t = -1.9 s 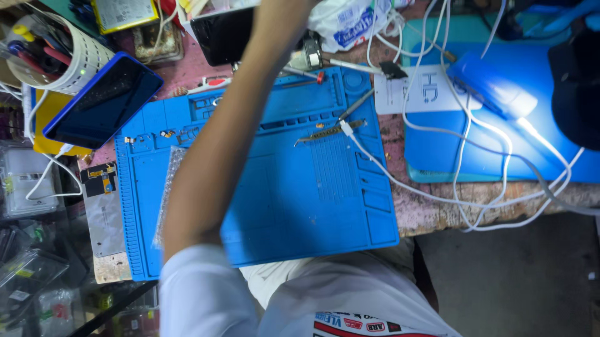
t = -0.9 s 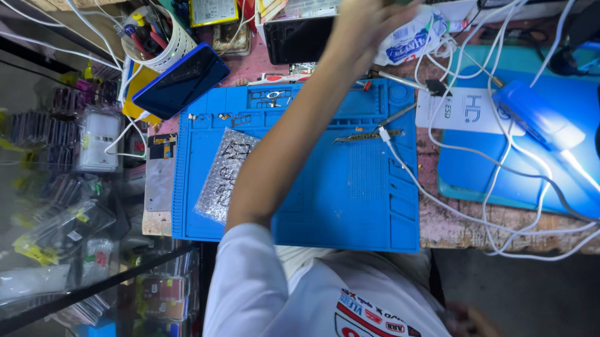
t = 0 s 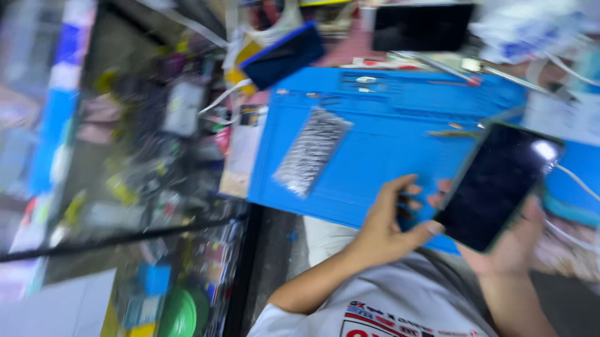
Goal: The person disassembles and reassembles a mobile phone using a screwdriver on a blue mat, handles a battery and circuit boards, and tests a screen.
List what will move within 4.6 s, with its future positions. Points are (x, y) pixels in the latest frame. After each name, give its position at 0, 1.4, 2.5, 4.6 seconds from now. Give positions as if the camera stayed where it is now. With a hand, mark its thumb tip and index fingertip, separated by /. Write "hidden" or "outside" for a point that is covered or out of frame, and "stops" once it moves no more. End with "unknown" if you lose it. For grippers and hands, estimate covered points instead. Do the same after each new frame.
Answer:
smartphone in a dark green case: (497, 185) (470, 186) (414, 26) (408, 23)
left hand: (436, 233)/(412, 179) (459, 241)/(434, 163) (420, 30)/(380, 2) unknown
right hand: (540, 197)/(481, 165) (498, 190)/(466, 175) (468, 223)/(479, 204) (484, 221)/(490, 210)

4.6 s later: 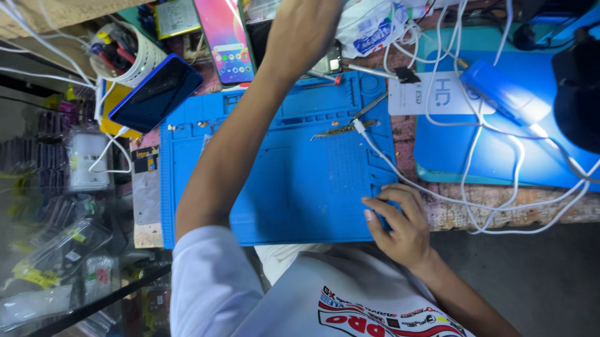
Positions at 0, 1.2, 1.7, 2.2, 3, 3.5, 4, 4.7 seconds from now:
screenless teal phone with silver plate: hidden (348, 196) (347, 205) (344, 209) (338, 211) (333, 188) (318, 175) (295, 156)
white charging cable: (408, 182) (408, 182) (408, 182) (408, 182) (408, 182) (408, 182) (422, 185) (444, 190)
right hand: (369, 211)/(368, 200) (377, 192)/(339, 180) (377, 199)/(334, 193) (375, 202)/(328, 192) (367, 201)/(330, 192) (361, 178)/(321, 173) unknown

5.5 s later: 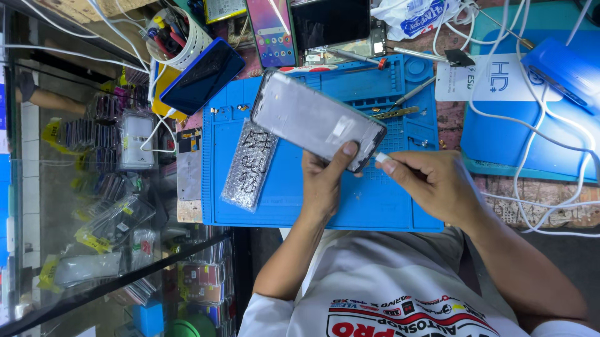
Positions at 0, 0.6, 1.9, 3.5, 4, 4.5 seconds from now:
screenless teal phone with silver plate: (317, 120) (308, 151) (357, 25) (333, 40) stops
white charging cable: (497, 198) (483, 199) hidden (487, 54) stops
large bubble-wrapped phone screen: hidden hidden hidden hidden (427, 133) (447, 170)
left hand: (350, 145)/(342, 132) (347, 176)/(346, 166) (354, 186)/(321, 154) outside (373, 164)/(381, 153) outside
right hand: (387, 166)/(384, 159) (371, 187)/(370, 172) (396, 78)/(397, 35) (414, 172)/(420, 147) (439, 152)/(432, 124) (453, 166)/(452, 141)

